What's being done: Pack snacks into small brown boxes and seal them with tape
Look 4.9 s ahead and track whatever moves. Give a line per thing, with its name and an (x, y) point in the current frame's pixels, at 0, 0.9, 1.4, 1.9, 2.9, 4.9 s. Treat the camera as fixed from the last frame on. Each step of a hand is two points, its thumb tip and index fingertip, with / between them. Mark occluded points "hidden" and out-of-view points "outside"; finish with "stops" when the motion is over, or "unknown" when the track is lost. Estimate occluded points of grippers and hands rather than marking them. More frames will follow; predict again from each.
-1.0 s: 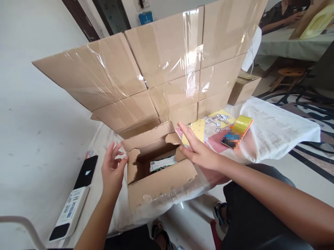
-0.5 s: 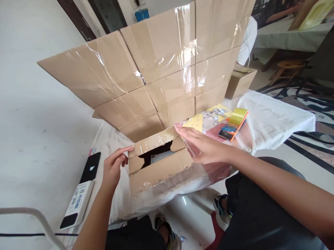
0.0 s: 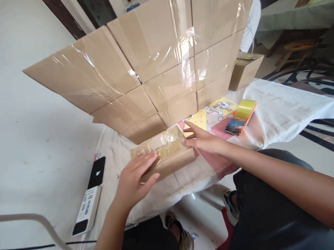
small brown cardboard box with old tape: (163, 153) (156, 154) (153, 155) stops
right hand: (182, 143)/(184, 121) (252, 112)/(251, 116) (244, 109)/(241, 111) (239, 114)/(237, 113) unknown

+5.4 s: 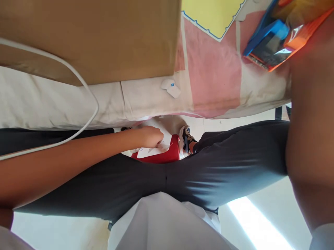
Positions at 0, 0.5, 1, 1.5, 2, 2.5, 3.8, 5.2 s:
small brown cardboard box with old tape: (94, 38) (94, 38) (94, 38) (94, 38) (94, 38) (94, 38) outside (157, 0)
strip of clear tape: hidden (155, 153) (141, 121) hidden hidden hidden hidden hidden
left hand: (155, 145)/(153, 147) (161, 147)/(151, 155) (128, 135)/(124, 143) unknown

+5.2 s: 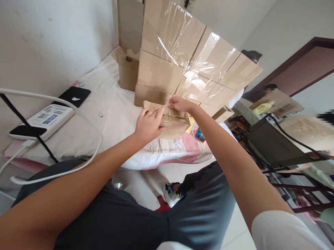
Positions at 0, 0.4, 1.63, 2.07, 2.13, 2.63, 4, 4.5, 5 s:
small brown cardboard box with old tape: (168, 121) (168, 121) (161, 123) (162, 122) (162, 121) (167, 121) (242, 131) (233, 126) hidden
left hand: (163, 126)/(164, 108) (163, 126)/(168, 115) (171, 132)/(172, 122) (167, 132)/(174, 120) (166, 132)/(176, 120) (165, 132)/(175, 120) (164, 130)/(161, 124) (164, 135)/(162, 130) (151, 129)/(151, 125)
right hand: (168, 105)/(171, 107) (168, 106)/(172, 109) (166, 111)/(171, 114) (168, 108)/(170, 113) (167, 108)/(169, 113) (224, 108)/(219, 110) (239, 136)/(253, 141) (228, 131)/(244, 135) unknown

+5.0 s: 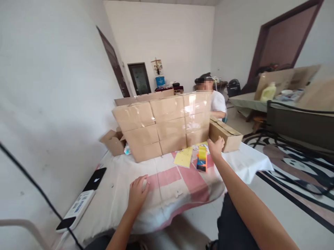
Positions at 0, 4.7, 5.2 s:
small brown cardboard box with notched flaps: (114, 142) (133, 170) (127, 173)
teal and white snack packet: (127, 150) (168, 166) (170, 158)
left hand: (148, 183)/(149, 177) (123, 186)/(111, 175) (169, 169)/(175, 162)

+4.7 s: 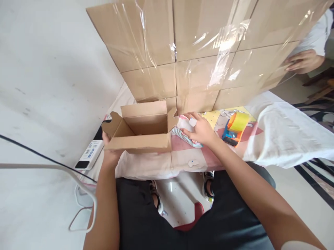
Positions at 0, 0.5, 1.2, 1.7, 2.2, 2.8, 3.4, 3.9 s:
small brown cardboard box with notched flaps: (141, 129) (134, 131) (134, 131) (147, 128) (164, 136) (158, 143) (157, 142) (158, 147)
teal and white snack packet: (187, 132) (197, 126) (196, 127) (193, 130) (147, 76) (146, 142) (146, 138) (155, 148)
left hand: (129, 145)/(115, 130) (193, 141)/(205, 134) (227, 98)/(222, 95) (126, 128)/(122, 125) (134, 130)/(138, 129) (131, 134)/(137, 140) (135, 135)/(140, 142) (129, 152)/(137, 137)
right hand: (183, 129)/(183, 116) (185, 132)/(184, 133) (187, 136)/(189, 125) (188, 128)/(188, 115) (164, 96)/(160, 48) (155, 143)/(149, 130) (165, 142)/(154, 134) (201, 138)/(190, 125)

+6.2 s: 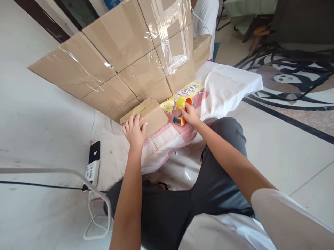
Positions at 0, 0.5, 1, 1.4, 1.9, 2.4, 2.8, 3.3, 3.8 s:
orange tape dispenser with yellow roll: hidden (161, 105) (156, 112) (153, 118) (162, 116) (163, 119) (167, 118) (169, 117) (171, 119)
small brown cardboard box with notched flaps: (146, 119) (123, 126) stops
left hand: (147, 124)/(140, 115) (168, 134)/(165, 127) (163, 136)/(162, 130) (161, 128)/(162, 131) (164, 127)/(165, 130) (171, 132)/(171, 135) (180, 138)/(179, 142) (185, 143)/(183, 146) (186, 146)/(184, 148)

